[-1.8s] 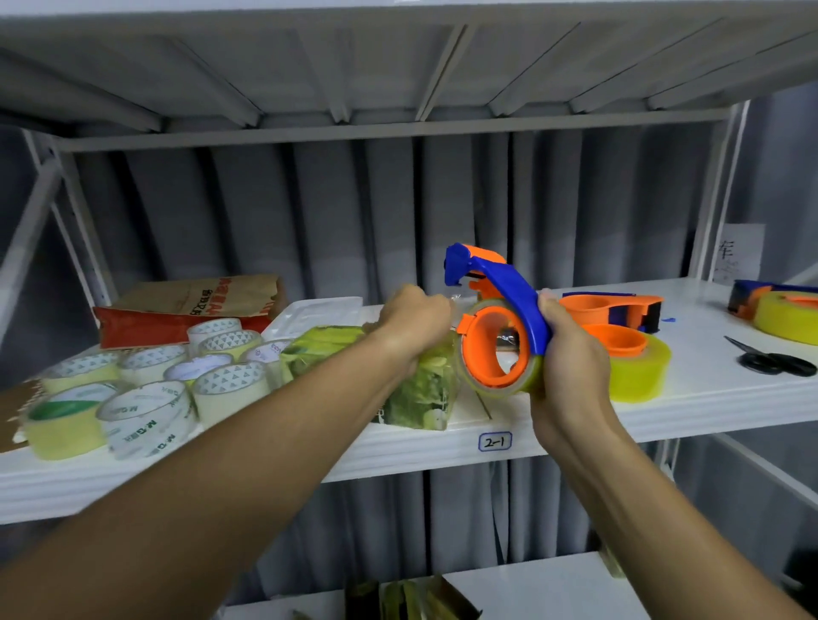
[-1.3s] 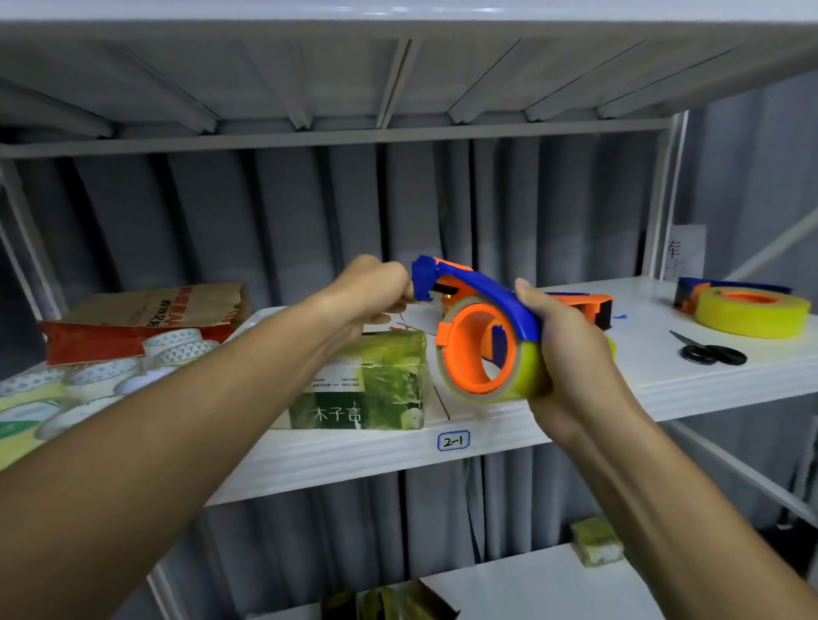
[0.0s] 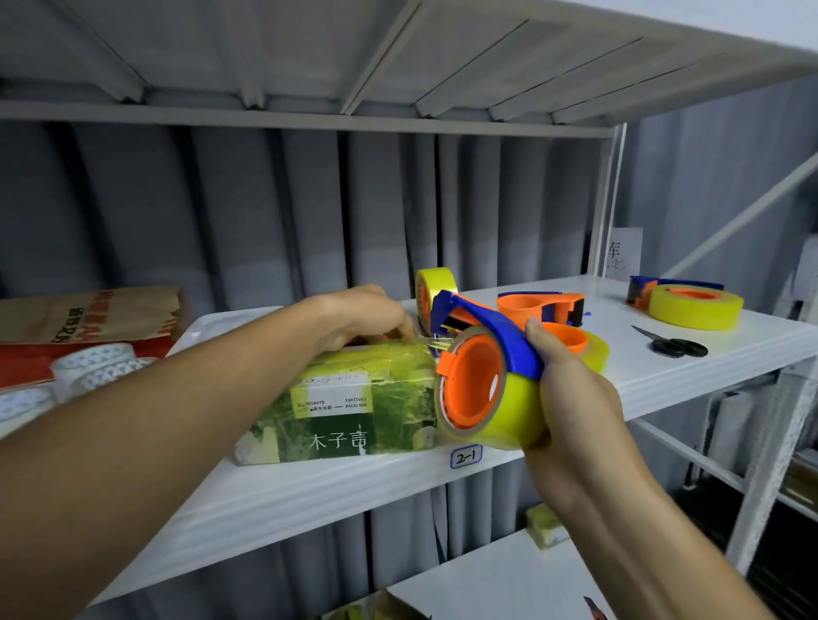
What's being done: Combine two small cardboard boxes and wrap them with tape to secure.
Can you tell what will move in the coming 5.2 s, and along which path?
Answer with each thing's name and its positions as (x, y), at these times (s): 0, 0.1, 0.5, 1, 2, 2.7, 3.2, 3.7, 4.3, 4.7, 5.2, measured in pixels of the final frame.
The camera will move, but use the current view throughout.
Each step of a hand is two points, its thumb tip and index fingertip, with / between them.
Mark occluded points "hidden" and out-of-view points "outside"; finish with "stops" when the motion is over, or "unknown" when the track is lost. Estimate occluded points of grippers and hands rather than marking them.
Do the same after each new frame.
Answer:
blue and orange tape dispenser: (488, 373) (489, 376) (492, 389) (506, 385) (525, 392) (554, 397) (556, 413) (560, 427) (569, 429) (589, 452) (609, 464)
green taped cardboard box: (345, 403) (346, 402) (347, 404) (351, 408) (349, 411) (376, 408) stops
left hand: (417, 344)/(407, 343) (422, 344)/(403, 341) (407, 336)/(407, 332) (421, 335)/(436, 349) (424, 337)/(438, 345) (417, 327)/(423, 346) (449, 328)/(451, 348) (456, 335)/(463, 351) (462, 344)/(442, 360) (458, 334)/(436, 350) (477, 343)/(443, 358)
right hand: (519, 321)/(498, 330) (517, 324)/(496, 336) (522, 335)/(503, 345) (536, 333)/(520, 344) (547, 328)/(533, 347) (581, 340)/(556, 340) (591, 359)/(559, 360) (598, 379)/(558, 372) (609, 365)/(569, 363) (621, 384)/(578, 387) (618, 401)/(604, 414)

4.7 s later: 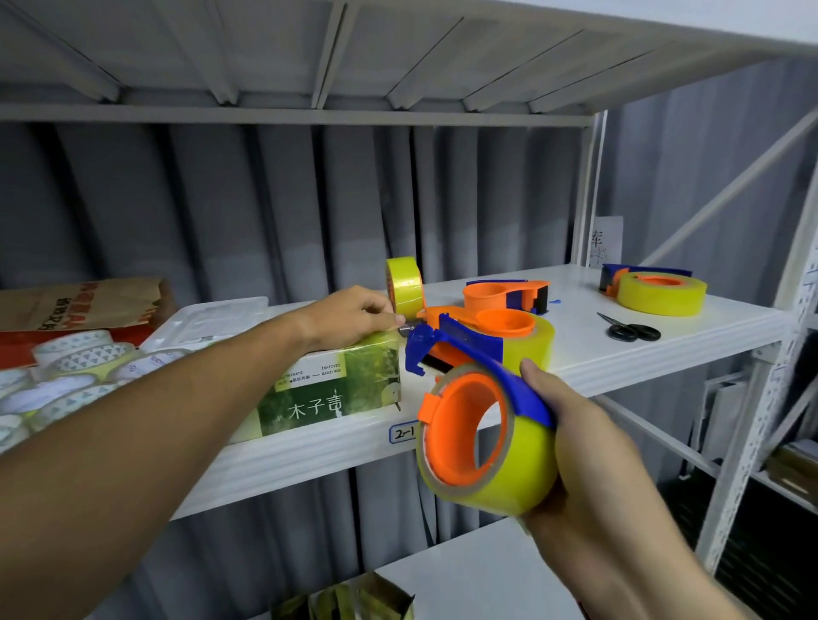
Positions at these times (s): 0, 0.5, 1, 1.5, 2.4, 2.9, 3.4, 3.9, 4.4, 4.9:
blue and orange tape dispenser: (483, 419) (500, 431) (484, 415) (504, 435) (511, 367) (520, 367) (558, 375) (476, 378) (390, 378) (329, 391)
green taped cardboard box: (320, 384) (323, 385) (320, 388) (313, 389) (293, 387) (291, 397) (286, 399) (303, 370) (299, 384) (299, 384)
left hand: (404, 318)/(386, 334) (419, 326)/(391, 342) (416, 328)/(392, 344) (416, 322)/(402, 328) (389, 373)/(373, 320) (380, 351)/(356, 342) (350, 320)/(334, 319) (324, 321)/(320, 320) (293, 343)/(279, 364) (288, 347)/(310, 355)
right hand: (510, 357)/(481, 362) (514, 373)/(499, 385) (468, 379)/(480, 389) (496, 372)/(499, 396) (540, 320)/(510, 318) (548, 318)/(517, 318) (588, 321)/(568, 326) (503, 323)/(481, 328) (421, 319)/(410, 339) (371, 325)/(345, 335)

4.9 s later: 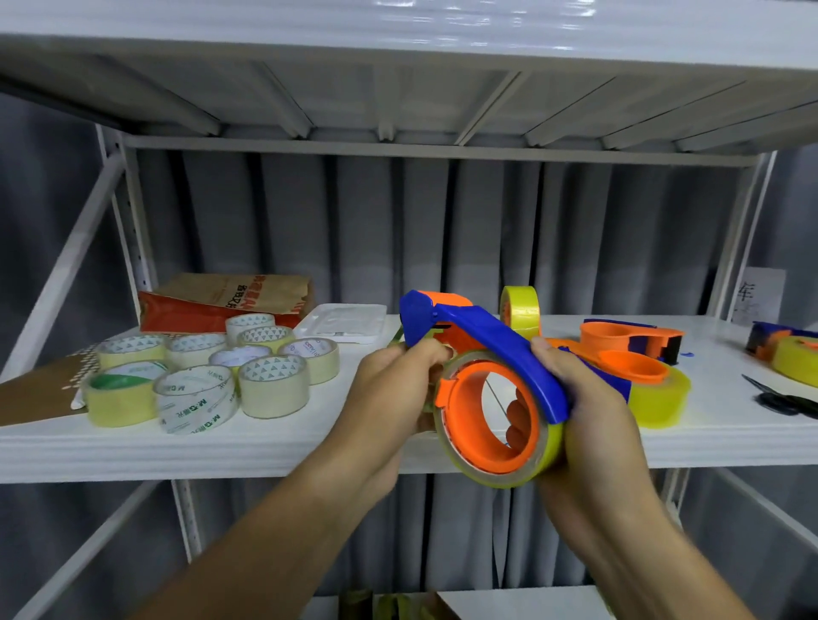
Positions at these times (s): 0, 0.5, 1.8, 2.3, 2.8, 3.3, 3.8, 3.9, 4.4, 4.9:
blue and orange tape dispenser: (491, 394) (490, 391) (456, 350) (453, 351) (446, 348) (444, 344) (445, 347) (445, 348) (467, 350) (503, 347)
left hand: (445, 352)/(463, 362) (443, 322)/(459, 338) (377, 362)/(388, 352) (381, 362)/(386, 349) (385, 359)/(386, 358) (389, 355)/(401, 339) (393, 352)/(403, 338) (392, 354)/(403, 339) (388, 364)/(409, 358) (397, 354)/(413, 347)
right hand: (534, 345)/(510, 350) (544, 341)/(512, 339) (467, 307)/(453, 323) (451, 303)/(448, 316) (441, 296)/(441, 311) (443, 293)/(440, 304) (439, 298)/(441, 312) (440, 300)/(442, 315) (451, 308)/(458, 329) (504, 315)/(499, 333)

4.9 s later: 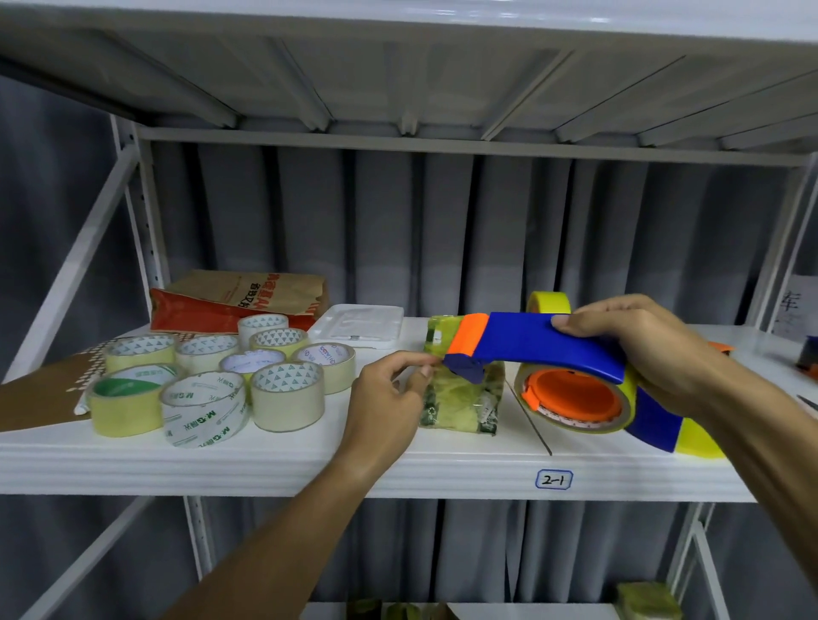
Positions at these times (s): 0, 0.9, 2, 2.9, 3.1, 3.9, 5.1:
blue and orange tape dispenser: (550, 366) (562, 372) (671, 379) (648, 368) (607, 369) (589, 317) (585, 365)
green taped cardboard box: (460, 384) (460, 384) (506, 371) (506, 372) (508, 369) (490, 374) (482, 369)
left hand: (422, 365)/(441, 359) (454, 379)/(463, 356) (485, 372)/(468, 367) (517, 367)/(522, 359) (520, 371)/(523, 363) (507, 374)/(510, 368) (485, 368)/(442, 342)
right hand: (553, 329)/(545, 349) (573, 339)/(559, 362) (677, 346)/(671, 372) (620, 338)/(668, 364) (589, 340)/(636, 349) (601, 313)/(653, 318) (583, 328)/(620, 372)

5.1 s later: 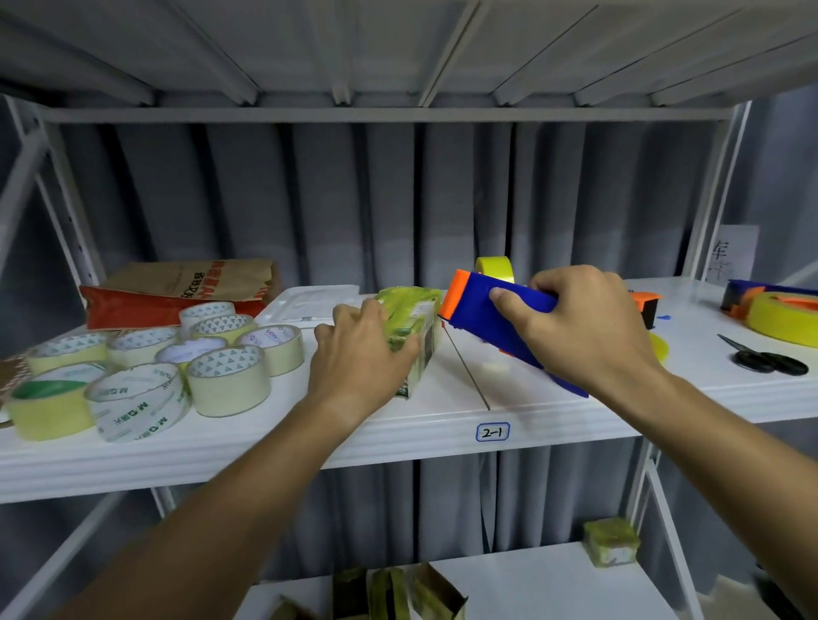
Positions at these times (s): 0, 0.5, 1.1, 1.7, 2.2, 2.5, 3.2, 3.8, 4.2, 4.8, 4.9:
blue and orange tape dispenser: (505, 320) (489, 324) (571, 368) outside outside outside outside (674, 611) (669, 603) hidden hidden
green taped cardboard box: (403, 332) (401, 337) (401, 309) outside outside outside (614, 587) (633, 572) (631, 574) (637, 577) (637, 577)
left hand: (421, 334)/(380, 312) (413, 338)/(347, 306) (394, 323)/(314, 248) outside/(797, 487) outside outside (619, 614)/(585, 577) (628, 587)/(608, 552) (624, 589)/(608, 554) unknown
right hand: (500, 284)/(536, 324) (495, 295)/(524, 336) (583, 337)/(641, 388) outside outside outside outside (674, 605)/outside (668, 599)/(678, 612) unknown

